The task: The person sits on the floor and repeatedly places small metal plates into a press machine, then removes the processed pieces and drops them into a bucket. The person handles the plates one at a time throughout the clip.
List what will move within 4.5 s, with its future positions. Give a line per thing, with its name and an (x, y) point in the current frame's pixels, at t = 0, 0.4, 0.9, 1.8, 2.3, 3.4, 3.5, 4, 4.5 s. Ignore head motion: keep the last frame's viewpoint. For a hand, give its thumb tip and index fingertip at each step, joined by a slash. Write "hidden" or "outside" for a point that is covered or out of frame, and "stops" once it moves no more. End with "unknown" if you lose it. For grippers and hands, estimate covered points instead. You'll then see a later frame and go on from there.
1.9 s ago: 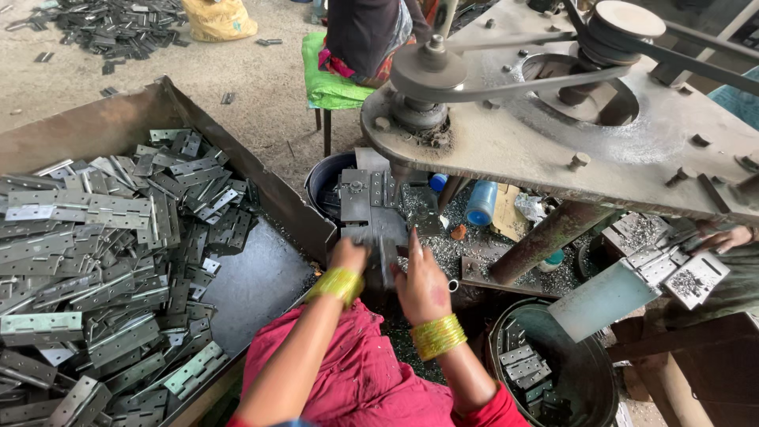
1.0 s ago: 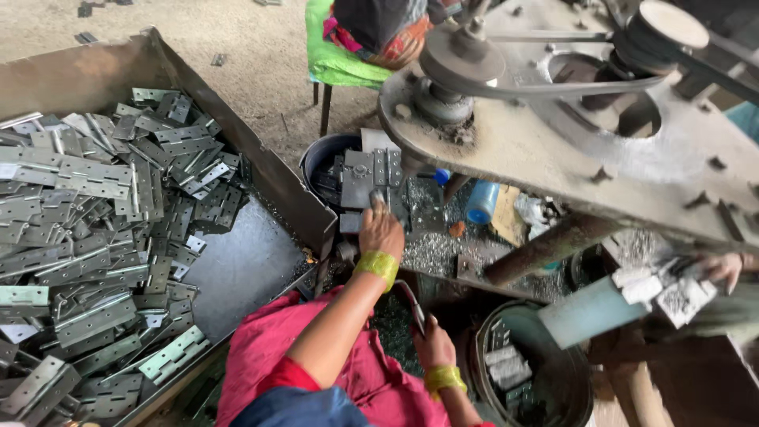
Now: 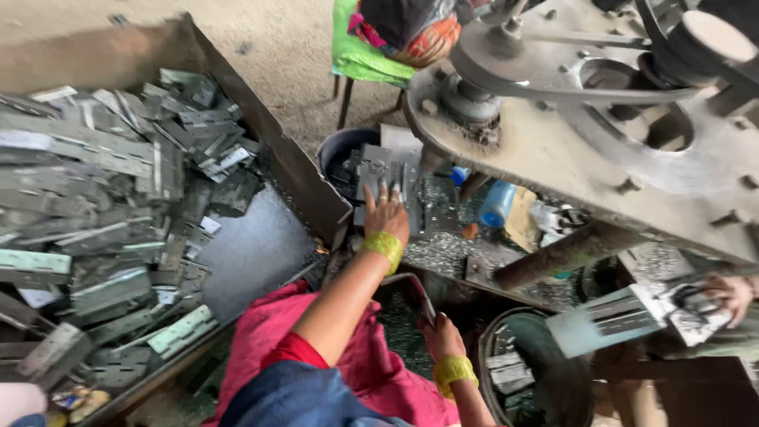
curved metal press lever: (421, 297) (419, 303) (428, 271) (419, 303) (422, 305) (424, 300) (428, 295) (426, 252) (431, 263)
steel hinge: hidden hidden (401, 219) (395, 192) (400, 185) (398, 172) (395, 178) hidden hidden
shiny steel hinge: (183, 332) (183, 332) (183, 332) (183, 332) (183, 332) (183, 332) (183, 332) (185, 328) (265, 260)
left hand: (401, 213)/(399, 203) (400, 198)/(397, 185) (407, 238)/(411, 234) (403, 216)/(397, 209) (409, 212)/(400, 197) (408, 199)/(404, 184) (400, 216)/(400, 191) (174, 321)/(168, 318) (274, 254)/(262, 248)
right hand: (421, 320)/(433, 322) (416, 327)/(428, 333) (443, 281)/(453, 268) (418, 316)/(436, 312) (421, 322)/(434, 324) (425, 325)/(437, 325) (430, 319)/(443, 320) (449, 276)/(464, 270) (442, 281)/(461, 278)

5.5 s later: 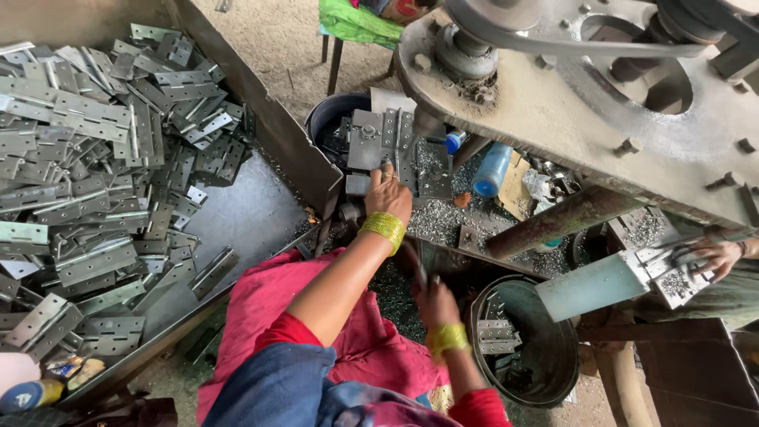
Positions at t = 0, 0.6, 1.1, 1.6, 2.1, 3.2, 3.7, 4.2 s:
curved metal press lever: (417, 267) (419, 265) (419, 265) (417, 265) (422, 237) (417, 268) stops
shiny steel hinge: (397, 133) (396, 121) (397, 109) (394, 97) hidden hidden hidden hidden
left hand: (399, 194)/(392, 198) (396, 181)/(391, 177) (393, 181)/(392, 177) (401, 163)/(396, 149) (419, 187)/(433, 166) (407, 185)/(393, 177) (401, 179)/(394, 167) (397, 176)/(396, 155)
right hand: (414, 282)/(429, 274) (416, 286)/(428, 285) (418, 286)/(432, 286) (417, 286)/(430, 286) (438, 232)/(452, 225) (416, 288)/(434, 276) (417, 285)/(431, 281) (420, 288)/(431, 287)

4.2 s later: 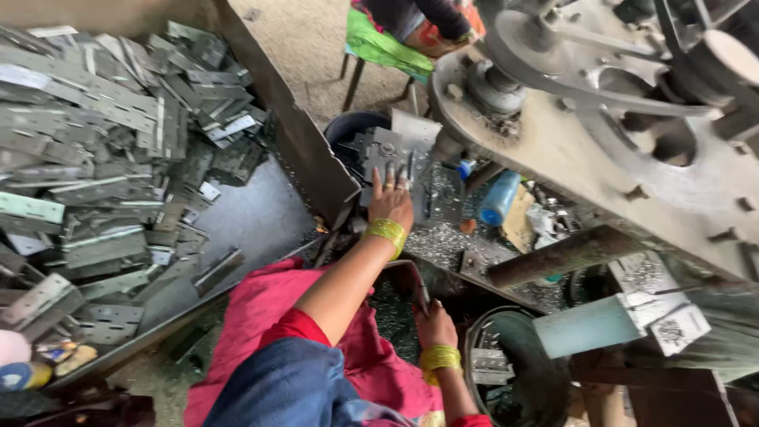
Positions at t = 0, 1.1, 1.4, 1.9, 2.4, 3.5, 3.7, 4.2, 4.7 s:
curved metal press lever: (420, 285) (427, 267) (422, 276) (425, 272) (425, 280) (419, 289) (428, 274) stops
dark steel hinge: (218, 272) (229, 258) (390, 221) (408, 198) (409, 188) (410, 163) (410, 155) hidden hidden
left hand: (408, 195)/(408, 175) (232, 256)/(220, 248) (390, 225)/(393, 214) (404, 229)/(399, 229) (409, 221)/(402, 212) (410, 189)/(406, 177) (408, 191)/(404, 185) (409, 196)/(406, 180) (433, 203)/(422, 206)
right hand: (417, 309)/(428, 309) (428, 293)/(446, 291) (423, 300)/(435, 297) (425, 292)/(438, 292) (425, 298)/(437, 296) (413, 304)/(427, 307) (425, 299)/(440, 296) (430, 293)/(441, 293) (422, 287)/(436, 276)

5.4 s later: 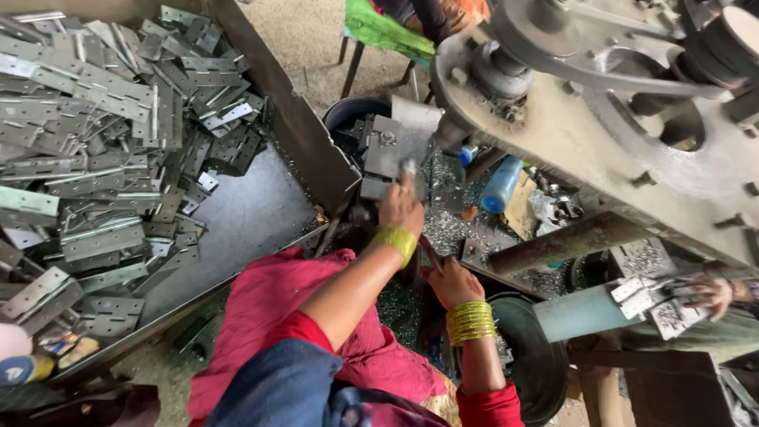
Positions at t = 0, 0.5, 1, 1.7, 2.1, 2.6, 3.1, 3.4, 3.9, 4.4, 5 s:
curved metal press lever: (431, 254) (417, 276) (421, 276) (427, 264) (428, 264) (430, 233) (431, 235) (430, 236) (429, 240) (438, 236) (425, 226)
small stack of steel hinges: hidden hidden hidden hidden hidden hidden hidden hidden (243, 215) (342, 252) (410, 193)
left hand: (410, 207)/(405, 198) (413, 194)/(401, 172) (408, 191)/(402, 187) (415, 183)/(408, 169) (397, 205)/(408, 187) (149, 232)/(119, 211) (192, 189)/(191, 160) (162, 174)/(152, 155) (253, 219)/(252, 213) (327, 245)/(332, 229) (413, 215)/(418, 191)
right hand: (425, 271)/(444, 269) (416, 301)/(428, 297) (419, 295)/(429, 297) (430, 291)/(439, 290) (428, 290)/(441, 295) (442, 254)/(465, 254) (445, 261)/(466, 263) (444, 261)/(464, 251) (437, 264)/(459, 262) (356, 267)/(356, 256) (431, 242)/(444, 221)

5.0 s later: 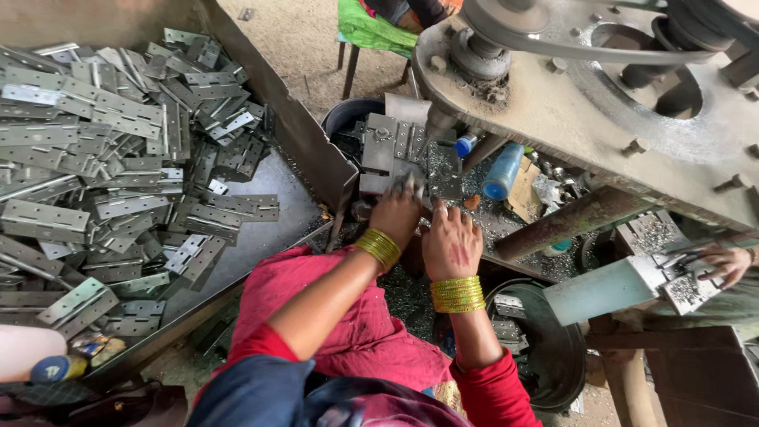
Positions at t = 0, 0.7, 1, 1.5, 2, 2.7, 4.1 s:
curved metal press lever: (427, 216) (430, 255) (433, 255) (435, 247) (431, 261) (429, 263) (431, 237)
small stack of steel hinges: (410, 185) (408, 170) (408, 165) (409, 157) (408, 145) (408, 136) hidden
left hand: (415, 206)/(418, 182) (413, 194)/(408, 194) (409, 198)/(401, 206) (412, 182)/(405, 182) (409, 178)/(401, 182) (412, 169)/(409, 160) (404, 201)/(403, 192)
right hand: (433, 231)/(445, 209) (428, 282)/(440, 273) (434, 272)/(447, 275) (439, 273)/(449, 273) (430, 280)/(442, 280) (428, 282)/(442, 281) (429, 249)/(443, 239)

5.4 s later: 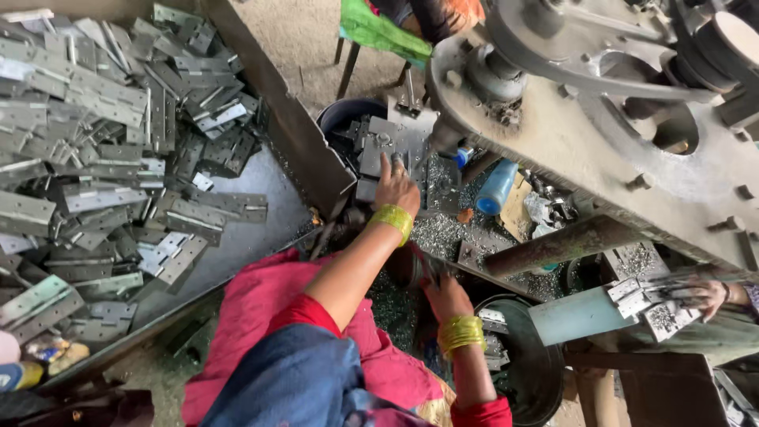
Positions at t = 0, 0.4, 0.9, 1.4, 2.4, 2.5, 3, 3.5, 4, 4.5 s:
curved metal press lever: (426, 264) (426, 266) (423, 267) (425, 264) (420, 245) (422, 248) (423, 244) (418, 267) (415, 277) (414, 276)
steel hinge: (404, 161) (406, 153) (407, 145) (409, 148) (409, 148) (409, 148) (409, 148) (409, 141) (412, 139) (412, 130)
small stack of steel hinges: hidden hidden hidden hidden (377, 225) (404, 203) (404, 186) (407, 179) (409, 178) (407, 168)
left hand: (407, 196)/(400, 199) (405, 182)/(399, 179) (411, 176)/(405, 161) (362, 221)/(368, 206) (375, 210)/(376, 196) (399, 188)/(399, 171) (408, 209)/(401, 204) (415, 204)/(400, 196) (410, 210)/(397, 212) (410, 199)/(402, 200)
right hand: (425, 287)/(437, 288) (425, 293)/(436, 291) (423, 291)/(432, 290) (431, 284)/(442, 280) (442, 249)/(449, 248) (440, 251)/(446, 249) (434, 248)/(442, 245) (419, 282)/(434, 283) (412, 292)/(425, 299) (411, 294)/(423, 293)

